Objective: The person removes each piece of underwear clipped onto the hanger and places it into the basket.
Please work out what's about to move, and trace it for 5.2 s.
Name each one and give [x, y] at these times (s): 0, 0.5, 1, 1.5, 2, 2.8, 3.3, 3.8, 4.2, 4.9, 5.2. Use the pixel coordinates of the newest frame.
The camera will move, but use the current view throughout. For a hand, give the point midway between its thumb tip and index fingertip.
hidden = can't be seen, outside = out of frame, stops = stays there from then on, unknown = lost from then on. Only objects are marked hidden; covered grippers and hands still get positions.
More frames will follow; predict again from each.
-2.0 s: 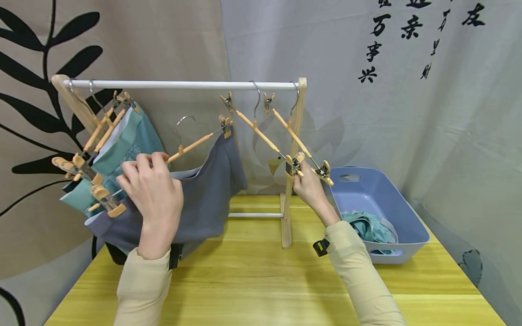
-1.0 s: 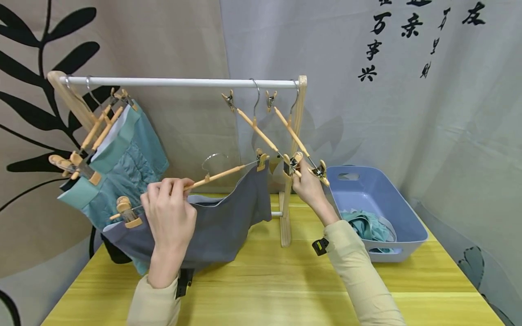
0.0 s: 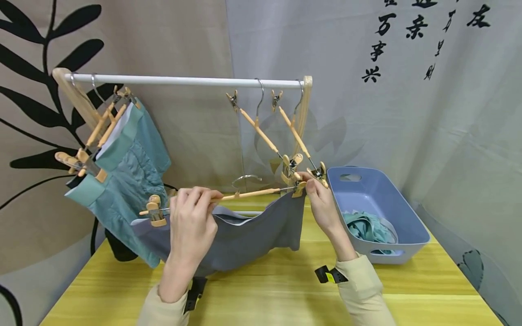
gray underwear: [235, 237] [247, 244] [250, 246] [252, 248] [255, 248] [235, 271] [227, 272] [226, 272] [229, 273] [233, 275] [234, 275]
wooden clip hanger: [232, 197] [243, 201] [246, 204] [249, 204] [252, 205] [254, 205] [251, 204] [252, 206] [260, 209] [275, 212] [278, 212]
left hand: [211, 198] [222, 202] [225, 204] [227, 205] [230, 206] [233, 207] [228, 207] [231, 209] [236, 210] [253, 213] [255, 213]
right hand: [298, 175] [304, 187] [310, 190] [313, 192] [316, 192] [319, 191] [332, 181] [329, 183] [312, 193] [292, 205] [287, 209]

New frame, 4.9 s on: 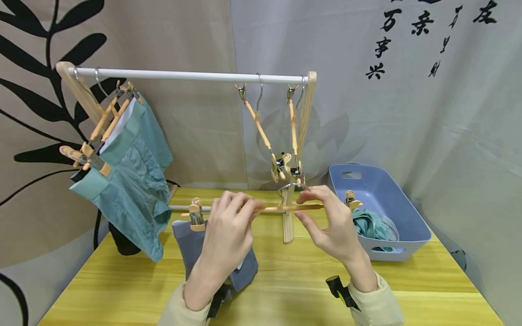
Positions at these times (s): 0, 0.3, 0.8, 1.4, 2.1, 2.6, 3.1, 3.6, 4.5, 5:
gray underwear: [235, 270] [237, 270] [238, 269] [238, 269] [228, 270] stops
left hand: [256, 209] [257, 209] [257, 210] [258, 211] [230, 200] [216, 203] [216, 205] stops
right hand: [294, 202] [290, 205] [289, 206] [286, 210] [290, 207] [293, 206] stops

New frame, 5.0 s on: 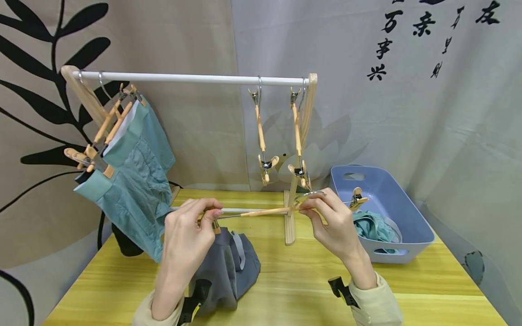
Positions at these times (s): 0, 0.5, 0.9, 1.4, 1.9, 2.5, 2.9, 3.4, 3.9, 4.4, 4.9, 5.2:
gray underwear: [226, 269] [235, 286] [235, 286] [235, 286] [235, 286] [235, 286] [230, 286] [228, 284] [244, 285] [280, 240] [337, 195] [367, 189]
wooden clip hanger: [287, 210] [288, 210] [287, 210] [282, 214] [281, 214] [277, 215] [273, 215] [261, 213] [245, 207] [227, 199] [210, 190] [204, 187]
left hand: [216, 208] [217, 208] [229, 204] [256, 219] [251, 217] [243, 218] [240, 219] [235, 216] [222, 212] [206, 206] [191, 201] [184, 199]
right hand: [296, 208] [297, 207] [295, 208] [287, 212] [285, 213] [262, 243] [220, 282] [227, 290] [249, 273] [288, 229] [350, 191] [384, 189]

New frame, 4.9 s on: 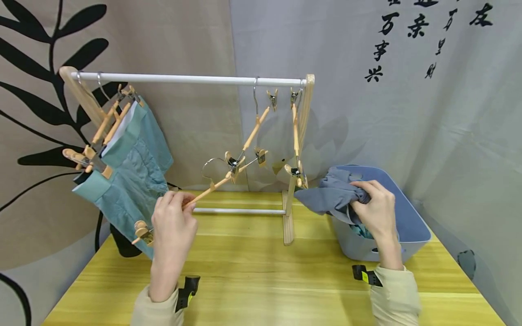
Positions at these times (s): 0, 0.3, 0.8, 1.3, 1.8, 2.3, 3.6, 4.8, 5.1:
gray underwear: [335, 195] [364, 188] [373, 209] [365, 218] [379, 221] stops
wooden clip hanger: [209, 190] [203, 187] [195, 183] [192, 175] [196, 167] [201, 158] [205, 127] [226, 119] [232, 120]
left hand: [190, 201] [183, 200] [176, 197] [172, 189] [177, 180] [180, 173] [184, 141] [205, 133] [211, 134]
right hand: [348, 190] [382, 188] [389, 209] [371, 211] [323, 184] [293, 169] [291, 166] stops

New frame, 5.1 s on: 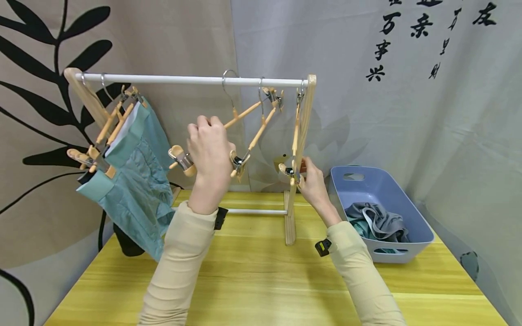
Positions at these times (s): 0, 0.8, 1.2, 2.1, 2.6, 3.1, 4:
wooden clip hanger: [233, 120] [229, 119] [231, 124] [243, 127] [252, 128] [253, 127] [249, 130]
left hand: [213, 134] [208, 135] [211, 136] [221, 131] [236, 138] [250, 154] [241, 170]

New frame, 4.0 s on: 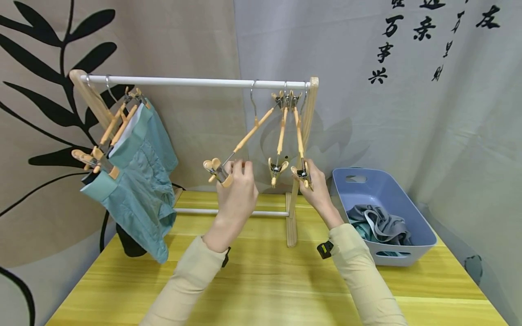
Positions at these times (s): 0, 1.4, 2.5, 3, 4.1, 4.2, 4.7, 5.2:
teal underwear: [139, 180] [139, 180] [162, 177] [161, 178] [165, 177] [166, 177] [171, 175] [172, 175]
wooden clip hanger: [124, 126] [124, 126] [127, 123] [128, 122] [134, 120] [135, 120] [138, 120] [138, 123]
left hand: [243, 172] [146, 127] [107, 123] [107, 126] [119, 128] [120, 128] [123, 127] [125, 129]

